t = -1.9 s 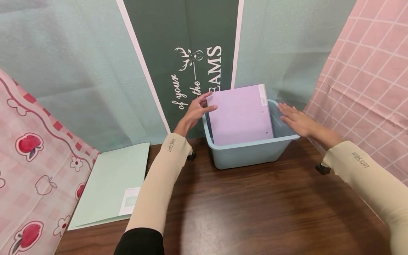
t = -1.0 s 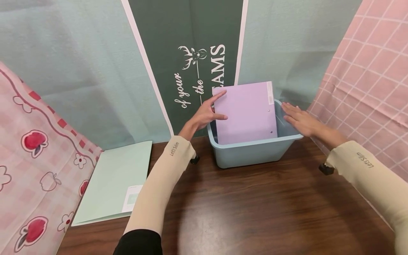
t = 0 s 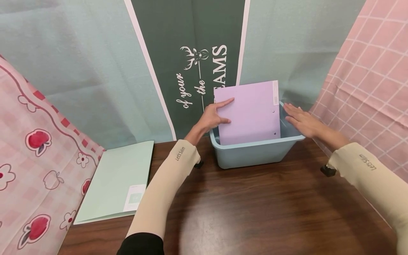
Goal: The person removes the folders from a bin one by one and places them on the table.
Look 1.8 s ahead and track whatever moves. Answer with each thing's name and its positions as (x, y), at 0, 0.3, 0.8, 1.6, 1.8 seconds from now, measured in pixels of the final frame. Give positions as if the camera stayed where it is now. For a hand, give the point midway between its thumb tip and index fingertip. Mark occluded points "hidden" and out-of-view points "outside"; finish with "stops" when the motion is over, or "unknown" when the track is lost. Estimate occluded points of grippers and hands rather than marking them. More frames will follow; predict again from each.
purple folder: (249, 117) (247, 116) (242, 113) (239, 106) (238, 103)
left hand: (237, 110) (236, 109) (231, 105) (223, 102) (220, 101)

